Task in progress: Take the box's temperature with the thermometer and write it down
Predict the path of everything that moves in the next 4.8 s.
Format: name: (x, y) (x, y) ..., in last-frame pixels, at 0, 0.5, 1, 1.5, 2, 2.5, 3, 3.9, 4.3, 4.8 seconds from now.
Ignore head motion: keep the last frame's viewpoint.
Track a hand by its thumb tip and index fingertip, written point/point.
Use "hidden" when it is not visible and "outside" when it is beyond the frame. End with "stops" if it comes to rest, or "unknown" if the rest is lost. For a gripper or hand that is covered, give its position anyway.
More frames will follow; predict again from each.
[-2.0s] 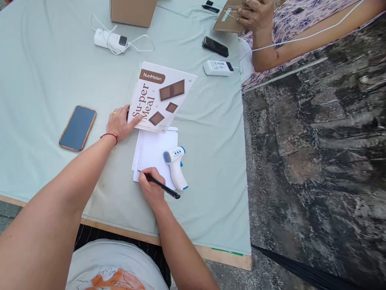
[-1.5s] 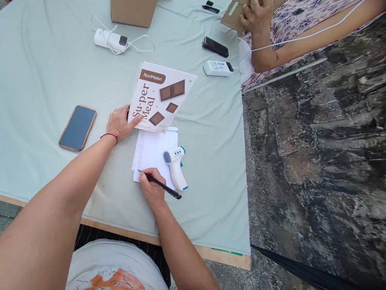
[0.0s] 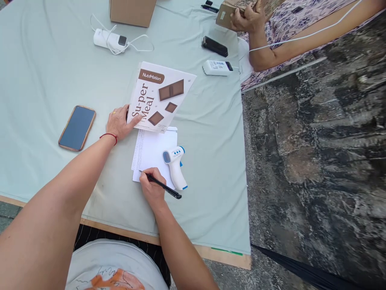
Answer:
white Super Meal box: (159, 97) (159, 97) (159, 98) (152, 100) (150, 101) (151, 100) (150, 100) (147, 90) (151, 89) (151, 90)
white and blue infrared thermometer: (175, 165) (175, 165) (175, 165) (173, 158) (176, 132) (167, 111) (168, 109) (172, 142) (171, 162) (171, 162)
black pen: (162, 185) (162, 185) (151, 183) (142, 178) stops
left hand: (141, 115)/(133, 112) (141, 115)/(133, 112) (140, 115)/(133, 112) (135, 114)/(129, 112) (135, 116)/(128, 113) (135, 116)/(129, 113) (134, 115)/(128, 112) (134, 106)/(128, 105) (136, 108)/(129, 105) (138, 108)/(130, 106)
right hand: (145, 174)/(144, 178) (145, 174)/(145, 177) (154, 171)/(146, 162) (168, 162)/(178, 156) (168, 140)/(170, 136) (162, 115)/(156, 117) (165, 113)/(157, 114) (165, 150)/(160, 142) (165, 167)/(160, 164) (165, 168)/(163, 161)

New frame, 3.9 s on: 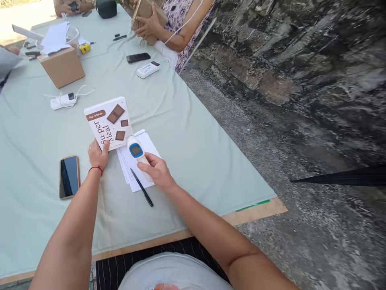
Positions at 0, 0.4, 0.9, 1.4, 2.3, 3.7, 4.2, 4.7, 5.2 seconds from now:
white Super Meal box: (109, 124) (111, 122) (111, 122) (113, 122) (120, 124) stops
white and blue infrared thermometer: (139, 155) (153, 166) (153, 167) (162, 158) (163, 166) stops
black pen: (142, 188) (142, 188) (142, 188) (142, 188) (165, 187) (161, 190) stops
left hand: (106, 140)/(103, 140) (108, 140)/(104, 140) (109, 140)/(105, 140) (110, 141)/(106, 140) (115, 143)/(109, 141) stops
right hand: (137, 164)/(135, 157) (151, 173)/(149, 172) (151, 174)/(150, 167) (151, 171)/(152, 166) (150, 183)/(143, 180) (143, 188)/(143, 189) stops

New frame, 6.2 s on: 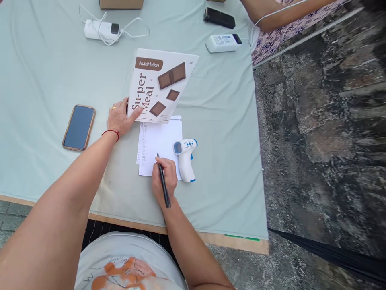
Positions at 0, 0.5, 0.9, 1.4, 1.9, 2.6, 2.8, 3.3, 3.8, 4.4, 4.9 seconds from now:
white Super Meal box: (160, 85) (153, 89) (151, 89) (151, 90) (149, 91) (150, 90) (151, 92) (148, 88) (147, 86) (152, 87) (157, 86)
white and blue infrared thermometer: (185, 158) (185, 158) (178, 148) (175, 128) (171, 96) (166, 97) (169, 99) (188, 146) (191, 145) (187, 156) (187, 156)
black pen: (163, 181) (166, 185) (166, 185) (166, 185) (166, 185) (166, 185) (166, 185) (166, 185) (166, 185) (168, 174) (160, 182)
left hand: (142, 107)/(132, 104) (136, 107)/(129, 104) (134, 108)/(128, 104) (133, 108)/(127, 105) (134, 108)/(127, 106) (134, 107)/(127, 105) (134, 108)/(127, 105) (133, 106)/(127, 104) (133, 105)/(127, 102) (136, 106)/(128, 105) (140, 107)/(132, 105)
right hand: (157, 166)/(155, 159) (165, 163)/(158, 150) (174, 156)/(180, 150) unknown

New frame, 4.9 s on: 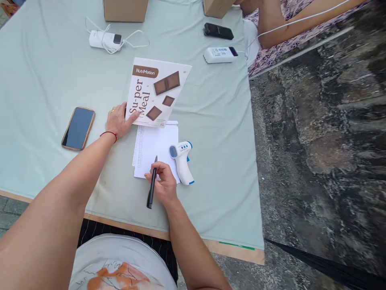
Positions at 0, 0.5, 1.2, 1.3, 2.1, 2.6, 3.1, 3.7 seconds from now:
black pen: (153, 183) (168, 178) (160, 182) stops
right hand: (148, 173)/(150, 166) (146, 172)/(145, 171) (145, 173)/(143, 175) stops

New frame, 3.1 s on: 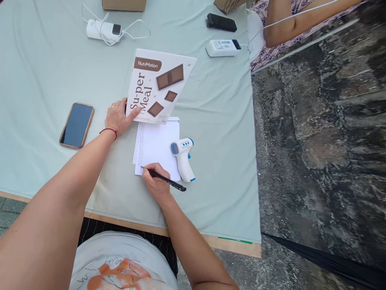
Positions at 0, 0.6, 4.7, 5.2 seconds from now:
white Super Meal box: (158, 86) (158, 86) (148, 94) (147, 94)
black pen: (165, 179) (165, 179) (150, 170) (150, 170)
left hand: (140, 107)/(131, 104) (140, 107)/(131, 105) (133, 111)/(127, 109) (132, 110)/(126, 108)

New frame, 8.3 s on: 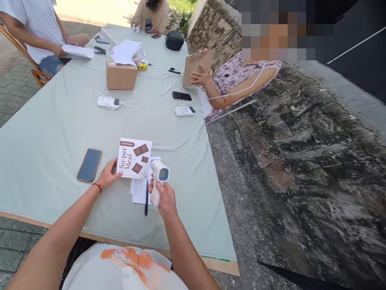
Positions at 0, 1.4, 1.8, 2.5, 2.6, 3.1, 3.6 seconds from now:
white Super Meal box: (134, 159) (137, 159) (136, 159) (140, 146) stops
white and blue infrared thermometer: (159, 178) (146, 167) (155, 182) (174, 192) (176, 194) (178, 198) (178, 198)
black pen: (147, 198) (147, 198) (147, 198) (147, 198) (147, 198) (152, 192) (157, 206)
right hand: (156, 181)/(151, 181) (141, 167)/(142, 172) (149, 187)/(148, 190) (170, 197)/(177, 193) (169, 197)/(177, 191) (154, 201)/(150, 190) (153, 202)/(150, 195)

